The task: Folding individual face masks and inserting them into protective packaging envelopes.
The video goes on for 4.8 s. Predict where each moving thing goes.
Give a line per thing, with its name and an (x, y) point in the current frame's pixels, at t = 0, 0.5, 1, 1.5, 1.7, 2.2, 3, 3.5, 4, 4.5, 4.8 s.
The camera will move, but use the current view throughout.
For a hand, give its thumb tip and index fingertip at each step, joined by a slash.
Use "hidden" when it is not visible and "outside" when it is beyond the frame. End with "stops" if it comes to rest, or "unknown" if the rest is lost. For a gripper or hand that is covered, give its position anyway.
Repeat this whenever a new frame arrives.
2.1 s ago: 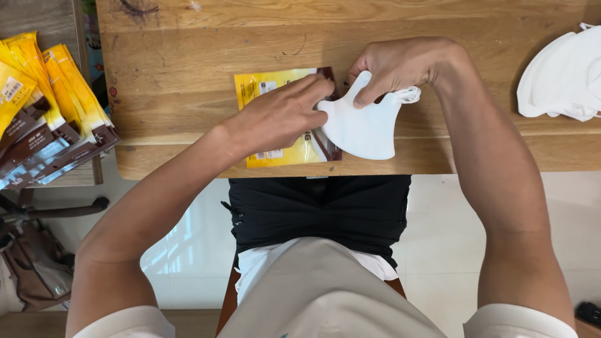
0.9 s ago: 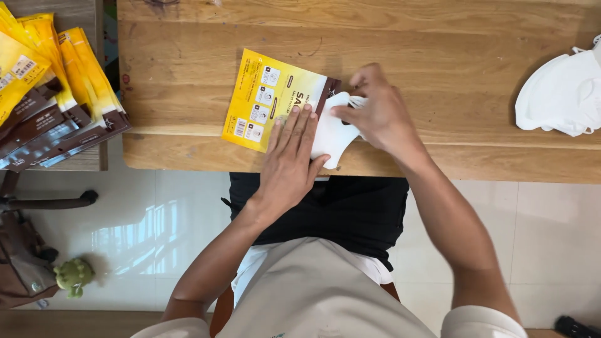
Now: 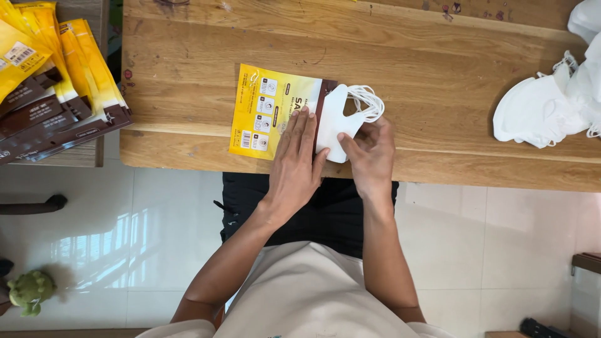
white folded face masks: (339, 122) (339, 115) (334, 118) (334, 121) (334, 120) (344, 107) hidden hidden hidden hidden hidden
yellow and brown mask pouch: (284, 115) (281, 120) (274, 114) (280, 101) (283, 100) (293, 92) (292, 103) (298, 92) stops
left hand: (329, 148)/(314, 114) (326, 131)/(311, 124) (305, 117)/(306, 119) (309, 113)/(309, 123) (313, 114)/(311, 124) (327, 110)/(317, 120) (326, 118)/(318, 125) (324, 133)/(323, 117) (302, 125)/(309, 116) stops
right hand: (341, 132)/(368, 112) (346, 126)/(368, 109) (331, 129)/(336, 118) (326, 131)/(331, 133) (328, 124)/(329, 131) (333, 115)/(346, 117) (328, 112)/(324, 105) (345, 109)/(344, 91) (345, 115)/(340, 96) (342, 112)/(338, 104) (337, 122)/(335, 109)

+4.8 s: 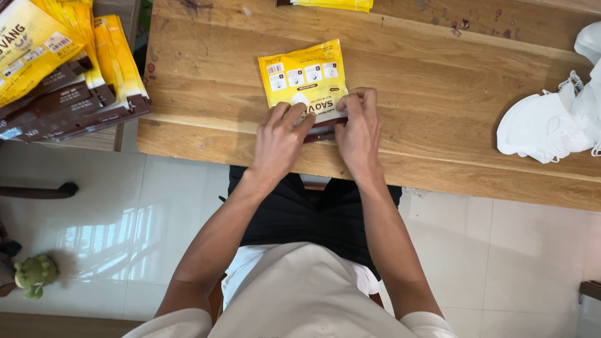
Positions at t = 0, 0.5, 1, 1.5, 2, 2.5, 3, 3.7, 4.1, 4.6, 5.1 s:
yellow and brown mask pouch: (305, 92) (318, 103) (333, 114) (348, 130) (343, 137) (341, 137) (350, 149) (346, 150) (339, 153) (343, 142) (338, 139)
left hand: (307, 123)/(313, 119) (315, 132)/(315, 124) (334, 141)/(338, 128) (331, 117)/(337, 110) (325, 109)/(327, 103) (340, 119)/(336, 105) (346, 131)/(352, 116) (343, 125)/(345, 124) (336, 129)/(339, 128) (334, 129)/(335, 129) (327, 125)/(327, 120)
right hand: (344, 125)/(342, 112) (344, 122)/(343, 110) (366, 118)/(363, 108) (381, 136)/(378, 112) (376, 105)/(375, 106) (352, 121)/(363, 117) (362, 128)/(358, 125) (355, 134)/(353, 126) (355, 134)/(350, 129) (367, 136)/(368, 135) (365, 130)/(369, 128)

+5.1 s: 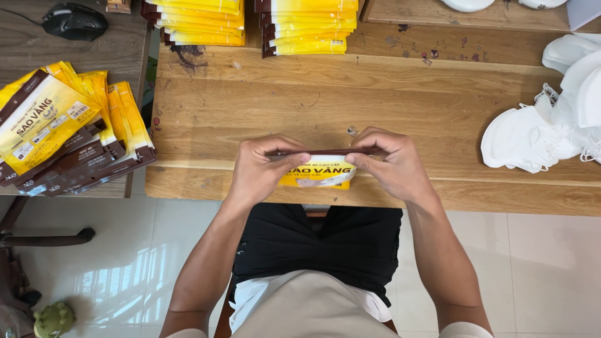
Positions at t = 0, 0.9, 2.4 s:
left hand: (309, 158)/(308, 153) (311, 151)/(305, 145) (275, 138)/(287, 153)
right hand: (346, 158)/(349, 156) (353, 132)/(353, 144) (350, 117)/(334, 125)

